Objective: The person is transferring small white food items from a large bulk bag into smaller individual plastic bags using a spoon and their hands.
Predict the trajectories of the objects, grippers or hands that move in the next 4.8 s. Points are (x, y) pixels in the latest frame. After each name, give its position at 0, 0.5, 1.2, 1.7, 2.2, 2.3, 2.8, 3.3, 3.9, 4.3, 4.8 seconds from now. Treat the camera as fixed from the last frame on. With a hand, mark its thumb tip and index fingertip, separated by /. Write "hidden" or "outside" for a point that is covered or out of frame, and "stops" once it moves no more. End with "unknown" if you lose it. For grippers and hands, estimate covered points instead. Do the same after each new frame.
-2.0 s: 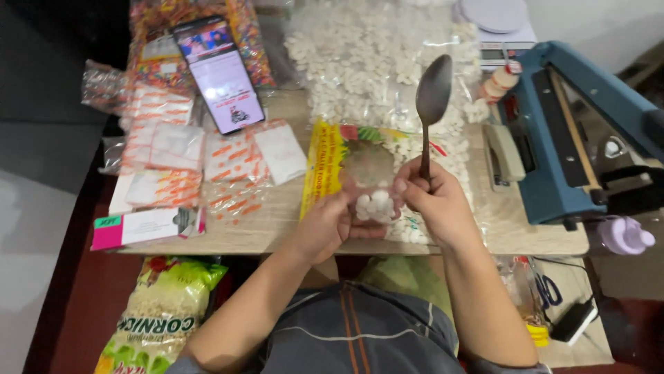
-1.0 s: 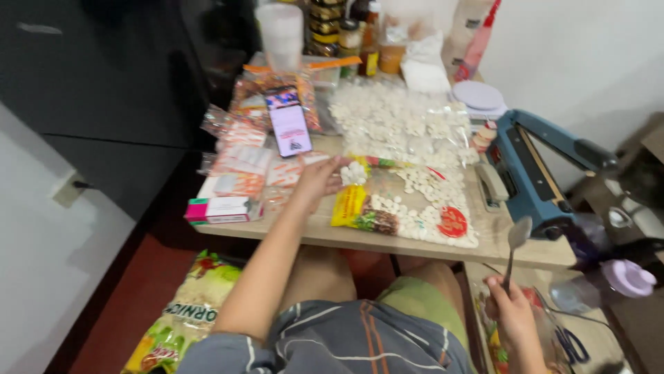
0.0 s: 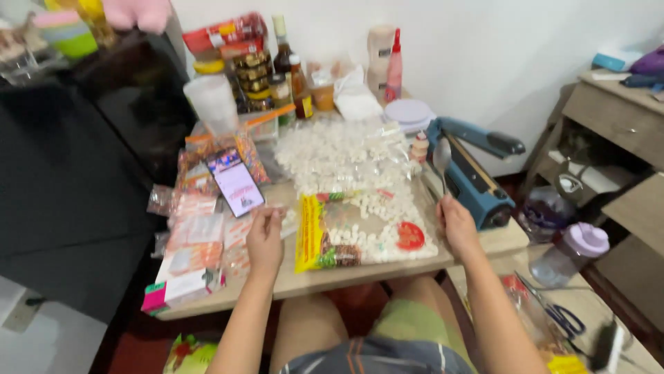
metal spoon: (444, 175) (454, 172) (453, 171) (449, 169) (450, 168) (451, 169) (449, 171) (468, 181) (397, 250) (402, 268) (394, 235)
small clear plastic bag: (286, 219) (285, 166) (290, 186) (281, 175) (283, 182) stops
small clear plastic bag: hidden hidden hidden hidden hidden hidden (273, 220) (271, 229) (353, 291) (366, 303) (357, 267)
left hand: (275, 212)/(279, 211) (272, 150)/(276, 148) (283, 179)/(285, 156) (269, 154)/(281, 146) (271, 153)/(273, 152) (279, 153)/(280, 152) (283, 238)/(286, 234) (279, 235)/(279, 220) (334, 293)/(326, 296) (351, 309)/(354, 310) (341, 266)/(343, 264)
right hand: (449, 196)/(439, 217) (456, 193)/(442, 212) (455, 194)/(442, 214) (450, 190)/(444, 213) (451, 189)/(445, 211) (452, 190)/(446, 211) (450, 190)/(443, 213) (461, 199)/(447, 198) (381, 301)/(379, 286) (378, 297)/(393, 302) (372, 264)/(380, 271)

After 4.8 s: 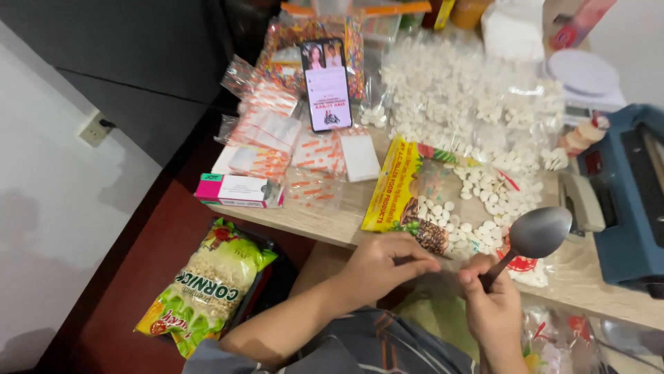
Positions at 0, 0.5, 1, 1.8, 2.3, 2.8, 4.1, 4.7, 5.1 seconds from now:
metal spoon: (515, 252) (511, 225) (501, 202) (545, 208) (508, 191) (503, 196) (522, 177) (498, 197) (480, 198)
small clear plastic bag: (448, 270) (451, 238) (450, 227) (396, 190) (408, 191) stops
left hand: (436, 268)/(437, 263) (440, 231)/(438, 228) (419, 210)/(424, 208) (379, 188)/(384, 188) (385, 183)/(392, 183) stops
right hand: (465, 272)/(470, 282) (465, 241)/(463, 248) (475, 241)/(480, 240) (557, 259)/(557, 222) (516, 243)/(515, 205) (540, 247)/(521, 208) (569, 183)/(554, 181) (524, 208)/(528, 200) (507, 208)/(504, 199)

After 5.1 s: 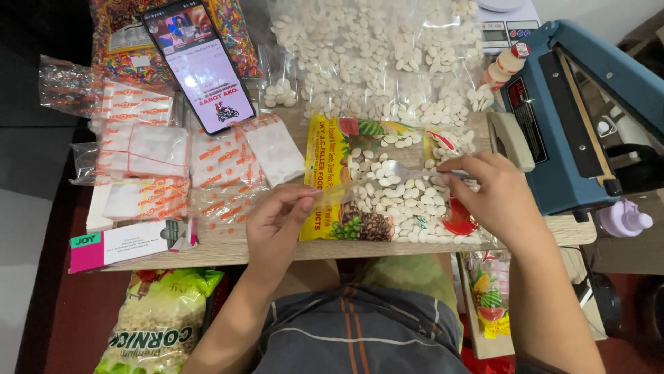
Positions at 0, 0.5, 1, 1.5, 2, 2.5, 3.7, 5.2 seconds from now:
metal spoon: (417, 172) (437, 163) (432, 140) (403, 135) (439, 93) (437, 162) (431, 167) (436, 165)
small clear plastic bag: (334, 194) (345, 193) (359, 179) (350, 171) (345, 180) (388, 230) (388, 235) (356, 240)
left hand: (310, 198)/(317, 191) (324, 193)/(333, 186) (334, 176)/(343, 173) (331, 166)/(345, 166) (344, 200)/(348, 170) (385, 242)/(388, 220) (383, 247)/(381, 227) (370, 242)/(374, 229)
right hand: (445, 178)/(441, 169) (472, 167)/(465, 157) (475, 137)/(465, 128) (435, 125)/(427, 120) (484, 118)/(487, 103) (405, 214)/(411, 217) (404, 221)/(407, 221) (484, 182)/(466, 169)

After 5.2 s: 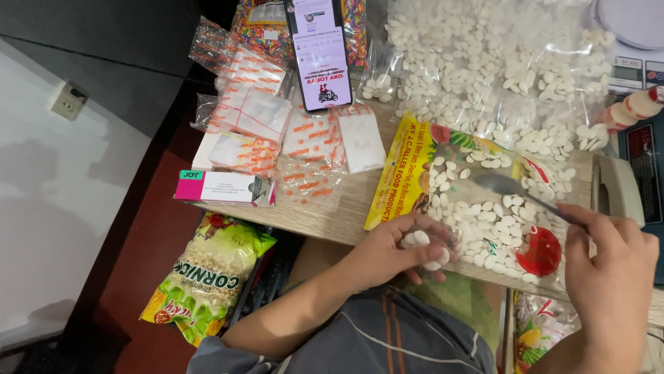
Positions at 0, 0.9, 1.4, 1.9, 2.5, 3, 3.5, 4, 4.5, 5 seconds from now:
metal spoon: (527, 196) (513, 178) (491, 180) (484, 197) (487, 198) (500, 195) (544, 179) (554, 149) (490, 183) (490, 191)
small clear plastic bag: (427, 245) (383, 202) (379, 204) (382, 206) (383, 205) (387, 206) (413, 213) (402, 200) (378, 195) (380, 205)
left hand: (443, 251)/(449, 240) (374, 186)/(392, 181) (372, 190)/(390, 183) (376, 192)/(392, 184) (377, 190)/(393, 183) (381, 191)/(399, 183) (421, 209)/(435, 200) (410, 215)/(421, 188) (385, 202)/(393, 184) (389, 216)/(397, 193)
right hand: (580, 228)/(562, 209) (552, 200)/(550, 186) (537, 199)/(526, 183) (532, 215)/(517, 202) (532, 202)/(518, 194) (546, 199)/(522, 193) (625, 177)/(595, 175) (640, 154)/(618, 149) (536, 188)/(520, 179) (539, 197)/(520, 188)

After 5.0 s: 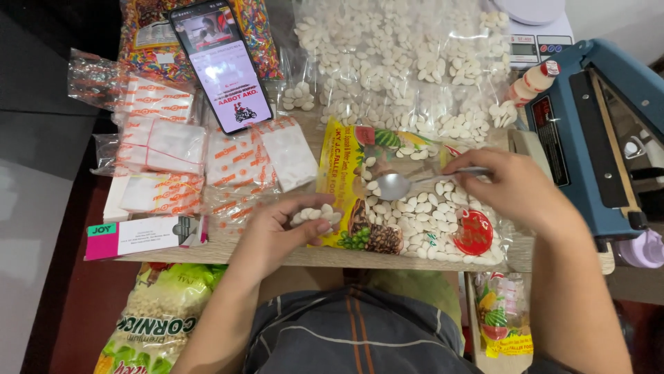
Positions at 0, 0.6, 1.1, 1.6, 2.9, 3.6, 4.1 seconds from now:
metal spoon: (419, 181) (451, 180) (421, 180) (361, 175) (275, 38) (560, 142) (525, 203)
small clear plastic bag: (319, 215) (326, 222) (337, 225) (371, 225) (292, 85) (298, 94) (298, 94)
small clear plastic bag: hidden hidden hidden hidden hidden (291, 161) (332, 230)
left hand: (328, 226)/(332, 200) (336, 236)/(340, 209) (345, 242)/(351, 216) (379, 241)/(380, 216) (292, 206)/(300, 197) (291, 193)/(303, 179) (325, 244)/(325, 234)
right hand: (461, 180)/(445, 173) (507, 184)/(483, 179) (491, 188)/(471, 176) (381, 232)/(380, 192) (298, 66)/(304, 53) (512, 179)/(519, 150) (450, 259)/(433, 220)

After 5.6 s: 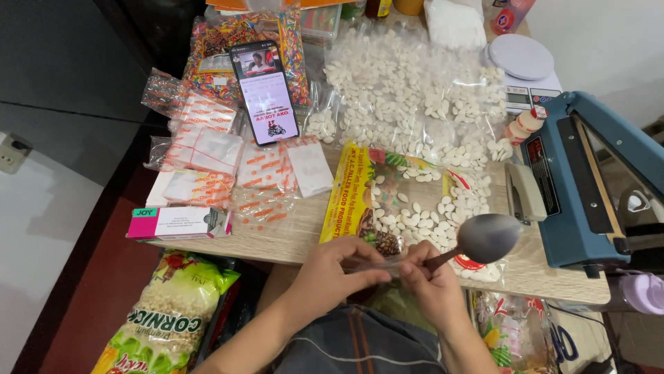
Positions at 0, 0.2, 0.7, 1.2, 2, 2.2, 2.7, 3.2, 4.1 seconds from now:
metal spoon: (458, 250) (470, 234) (456, 218) (479, 198) (447, 191) (421, 194) (466, 229) (421, 212) (459, 204)
small clear plastic bag: (385, 267) (395, 262) (374, 242) (349, 213) (354, 215) (351, 215) (361, 235) stops
left hand: (390, 278)/(382, 264) (380, 261)/(388, 255) (351, 243)/(357, 234) (330, 221)/(333, 211) (343, 219)/(343, 208) (341, 218)/(342, 207) (338, 233)/(344, 226) stops
right hand: (403, 266)/(409, 272) (416, 256)/(423, 264) (468, 249)/(460, 238) (512, 245)/(501, 219) (464, 238)/(453, 199) (457, 248)/(438, 210) (514, 250)/(494, 238) (466, 219)/(444, 217) (497, 223)/(489, 213)

